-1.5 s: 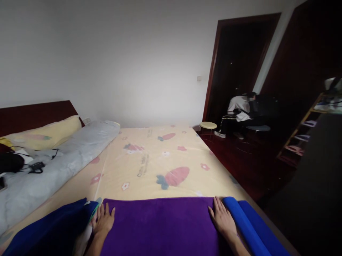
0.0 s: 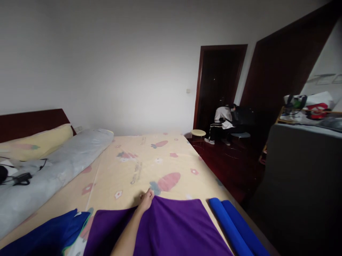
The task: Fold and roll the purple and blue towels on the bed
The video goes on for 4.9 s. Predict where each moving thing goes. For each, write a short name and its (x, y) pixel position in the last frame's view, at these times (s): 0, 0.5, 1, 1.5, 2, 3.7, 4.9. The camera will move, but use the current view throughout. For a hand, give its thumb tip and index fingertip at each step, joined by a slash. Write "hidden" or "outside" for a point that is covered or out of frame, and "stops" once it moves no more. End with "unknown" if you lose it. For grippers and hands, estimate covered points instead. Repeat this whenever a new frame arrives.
purple towel: (158, 229) (165, 244) (158, 228) (159, 234) (157, 222) outside (161, 237)
left hand: (153, 194)/(154, 197) (124, 182)/(123, 180) (98, 189)/(101, 180) (94, 193)/(95, 186) (103, 186)/(102, 184) outside (148, 239)/(149, 223)
right hand: (213, 215)/(209, 201) (220, 228)/(215, 217) (214, 174)/(208, 167) (214, 179)/(213, 178) (202, 171)/(208, 178) outside (166, 243)/(161, 227)

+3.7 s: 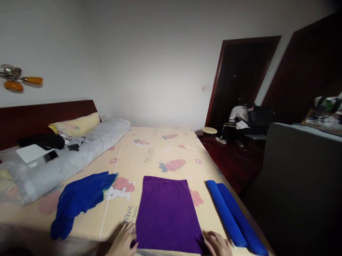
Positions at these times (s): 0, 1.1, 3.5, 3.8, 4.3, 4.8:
purple towel: (167, 213) (166, 197) (167, 204) stops
left hand: (136, 244)/(139, 242) (156, 197)/(157, 188) (135, 225)/(135, 226) (138, 220)/(137, 222) (141, 224)/(143, 219) (163, 234)/(167, 219)
right hand: (206, 241)/(202, 234) (169, 201)/(166, 191) (203, 226)/(200, 231) (200, 223)/(199, 228) (198, 227)/(196, 227) (173, 233)/(168, 220)

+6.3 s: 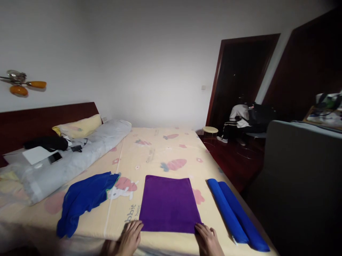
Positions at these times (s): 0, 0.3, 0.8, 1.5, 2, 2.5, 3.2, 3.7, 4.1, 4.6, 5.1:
purple towel: (169, 203) (169, 201) (169, 197) (169, 197) (171, 211) (170, 210) (170, 204) (170, 203) (170, 204) (171, 215) (171, 214)
left hand: (136, 234)/(144, 226) (138, 220)/(144, 217) (157, 220)/(163, 211) (141, 221)/(149, 210) (136, 232)/(146, 225) (137, 231)/(143, 227) (161, 226)/(167, 213) (142, 223)/(149, 209) (138, 223)/(146, 215) (139, 223)/(141, 218) (152, 224)/(157, 212)
right hand: (201, 238)/(194, 227) (201, 223)/(195, 219) (180, 219)/(176, 214) (195, 219)/(190, 211) (202, 234)/(196, 227) (203, 235)/(198, 228) (173, 229)/(168, 215) (194, 224)/(189, 212) (199, 225)/(191, 216) (202, 228)/(198, 223) (183, 229)/(176, 215)

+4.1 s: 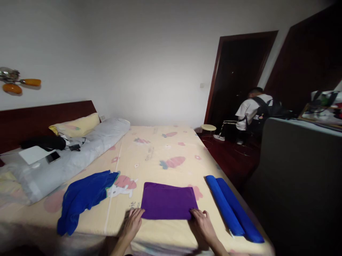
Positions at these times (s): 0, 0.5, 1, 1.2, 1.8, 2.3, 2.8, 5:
purple towel: (169, 201) (170, 212) (171, 211) (171, 210) (170, 209) (167, 213) (169, 213) (179, 211)
left hand: (138, 220)/(146, 213) (139, 220)/(141, 216) (152, 221)/(157, 209) (163, 231)/(168, 213) (140, 227)/(150, 213) (140, 211)/(142, 208) (159, 224)/(164, 209) unknown
right hand: (198, 221)/(190, 212) (200, 223)/(197, 219) (182, 225)/(175, 211) (173, 230)/(167, 215) (199, 223)/(191, 212) (197, 215)/(193, 208) (174, 223)/(170, 209) (183, 191)/(180, 180)

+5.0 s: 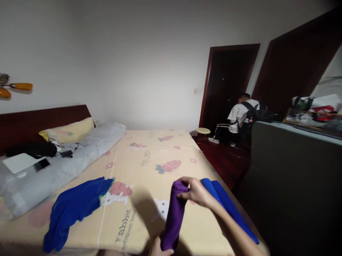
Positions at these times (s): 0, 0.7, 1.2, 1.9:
purple towel: (175, 215) (219, 190) (226, 202) (223, 198)
right hand: (178, 194)/(175, 184) (235, 207)/(227, 197) (243, 232)/(240, 225) (225, 224)/(239, 213)

